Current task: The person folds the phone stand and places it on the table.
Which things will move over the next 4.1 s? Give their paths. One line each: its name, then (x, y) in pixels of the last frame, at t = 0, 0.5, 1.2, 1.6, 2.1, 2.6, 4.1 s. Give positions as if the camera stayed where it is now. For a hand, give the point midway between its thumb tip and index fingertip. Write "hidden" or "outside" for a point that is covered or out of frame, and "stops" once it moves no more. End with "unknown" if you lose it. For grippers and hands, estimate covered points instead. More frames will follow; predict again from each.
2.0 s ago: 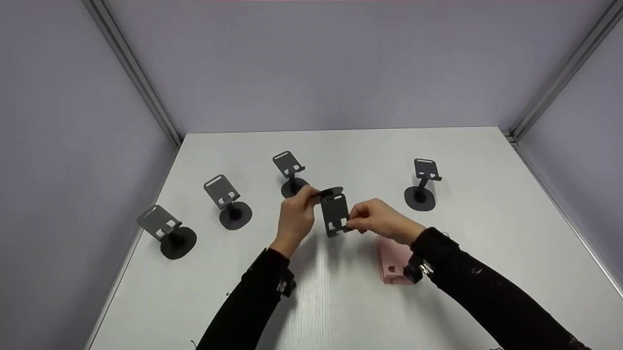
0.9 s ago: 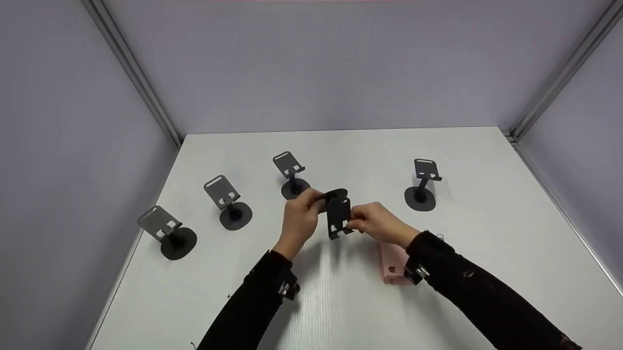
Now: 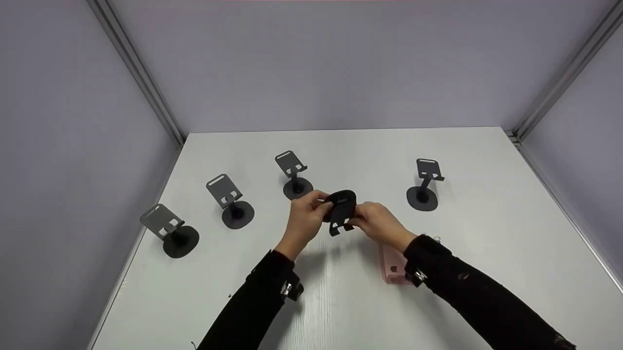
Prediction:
dark gray folding phone stand: (341, 211) (339, 212) (338, 218) (337, 230) (338, 248) (333, 253) (332, 257)
left hand: (332, 204) (331, 205) (329, 207) (328, 219) (328, 237) (320, 242) (259, 198)
right hand: (346, 223) (345, 226) (348, 236) (357, 225) (387, 214) (413, 217) (418, 231)

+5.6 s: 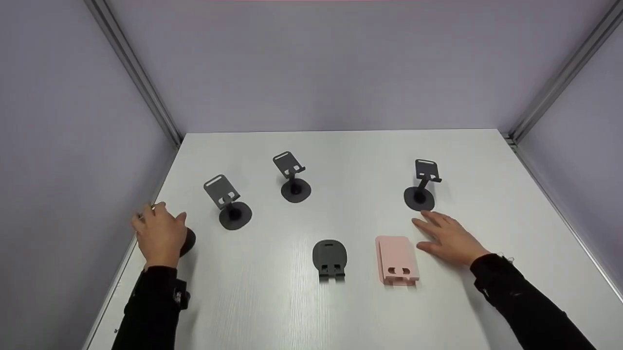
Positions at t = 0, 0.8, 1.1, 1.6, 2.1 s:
dark gray folding phone stand: (176, 235) (169, 231) (174, 231) (180, 222) (227, 213)
left hand: (168, 211) (144, 217) (143, 218) (159, 201) (214, 189)

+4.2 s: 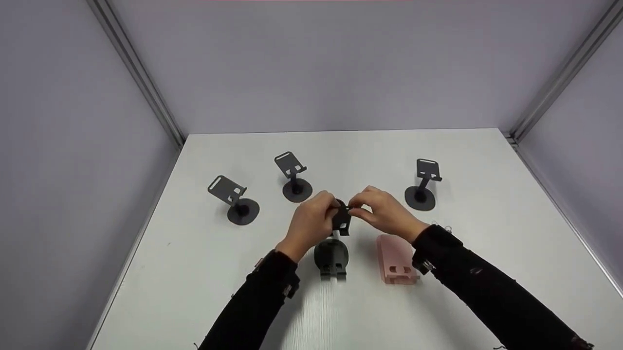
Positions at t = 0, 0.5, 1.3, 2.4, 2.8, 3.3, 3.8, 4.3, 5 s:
dark gray folding phone stand: (340, 217) (344, 216) (335, 215) (328, 211) (326, 210) (333, 213) (335, 215) (337, 218) (333, 213)
left hand: (335, 209) (341, 210) (323, 207) (314, 199) (313, 198) (319, 199) (322, 201) (324, 200) (319, 197)
right hand: (348, 211) (351, 211) (348, 213) (349, 229) (348, 223) (345, 214) (342, 210) (342, 207) (344, 214)

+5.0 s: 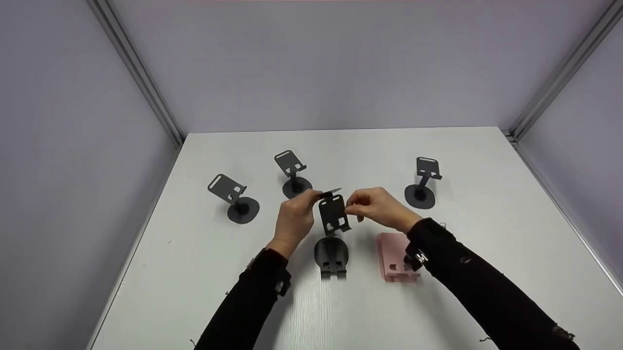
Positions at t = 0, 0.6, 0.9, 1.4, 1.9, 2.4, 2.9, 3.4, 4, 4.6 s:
right hand: (344, 212) (345, 227) (346, 227) (345, 229) (346, 229) (342, 225) (339, 222) stops

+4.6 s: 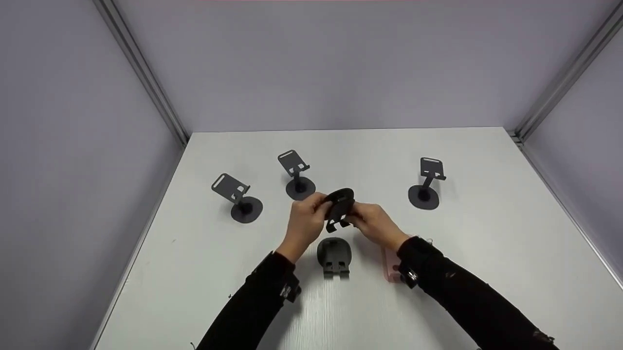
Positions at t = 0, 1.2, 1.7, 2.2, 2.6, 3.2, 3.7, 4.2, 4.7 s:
dark gray folding phone stand: (340, 208) (313, 220) (291, 240) (284, 250) stops
left hand: (330, 204) (305, 206) (281, 226) (273, 237) (271, 238) (270, 235) (282, 223) stops
right hand: (342, 218) (356, 221) (376, 214) (389, 211) (396, 211) (402, 211) (412, 208) (424, 206) (431, 201)

